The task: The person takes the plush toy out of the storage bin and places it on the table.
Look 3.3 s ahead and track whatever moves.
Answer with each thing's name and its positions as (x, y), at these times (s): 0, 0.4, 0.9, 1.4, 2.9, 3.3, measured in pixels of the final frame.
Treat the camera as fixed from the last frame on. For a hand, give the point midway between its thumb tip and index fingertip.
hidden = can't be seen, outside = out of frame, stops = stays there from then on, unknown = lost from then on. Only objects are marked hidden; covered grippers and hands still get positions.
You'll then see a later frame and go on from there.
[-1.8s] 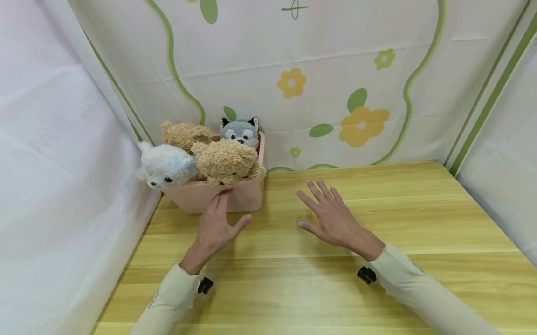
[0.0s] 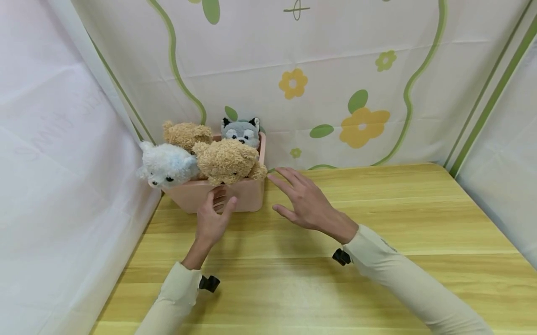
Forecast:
left hand: (229, 193) (225, 189) (221, 187) (219, 184) (224, 181) (224, 181)
right hand: (270, 192) (270, 188) (263, 182) (253, 171) (222, 154) (220, 156)

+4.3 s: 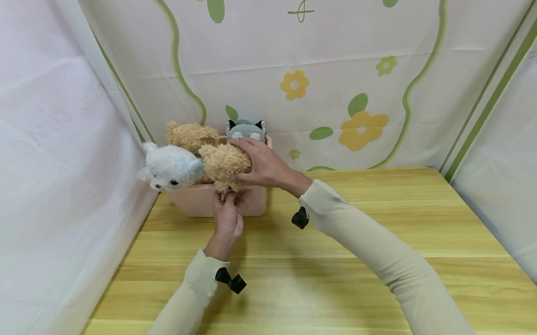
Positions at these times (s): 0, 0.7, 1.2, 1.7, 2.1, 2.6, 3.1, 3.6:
tan teddy bear: (228, 167) (236, 171) (240, 173) (242, 173) (242, 172) (239, 171) (242, 164) (243, 156)
left hand: (229, 184) (236, 189) (241, 192) stops
right hand: (229, 159) (237, 163) (242, 166) (243, 164) (244, 164) (243, 159) (241, 148) (240, 132)

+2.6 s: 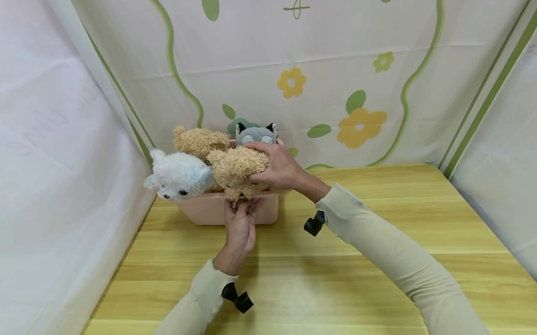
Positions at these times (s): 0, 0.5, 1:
tan teddy bear: (240, 172) (242, 165) (244, 157)
right hand: (244, 160) (242, 149) (240, 133)

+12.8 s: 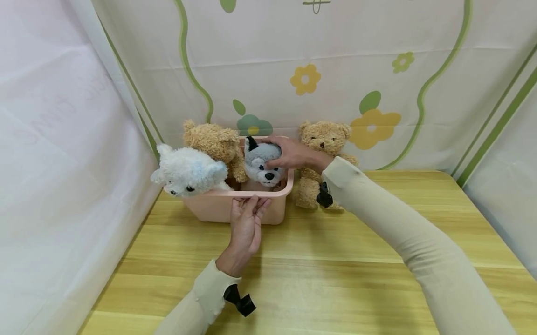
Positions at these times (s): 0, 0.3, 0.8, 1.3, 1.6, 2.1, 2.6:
right hand: (259, 153) (259, 157) (255, 158) (254, 157) (257, 156) (258, 148) (261, 134)

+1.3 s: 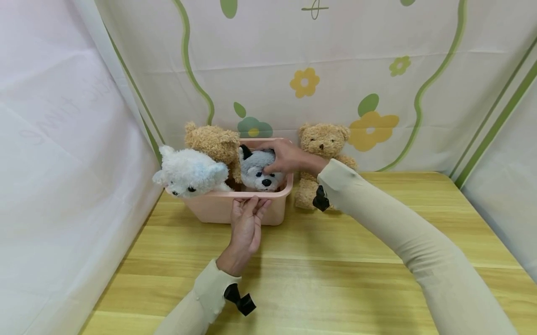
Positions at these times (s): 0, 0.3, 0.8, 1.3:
gray and white husky plush: (261, 172) (262, 169) (263, 166) (264, 159)
right hand: (254, 158) (257, 157) (258, 149) (261, 135)

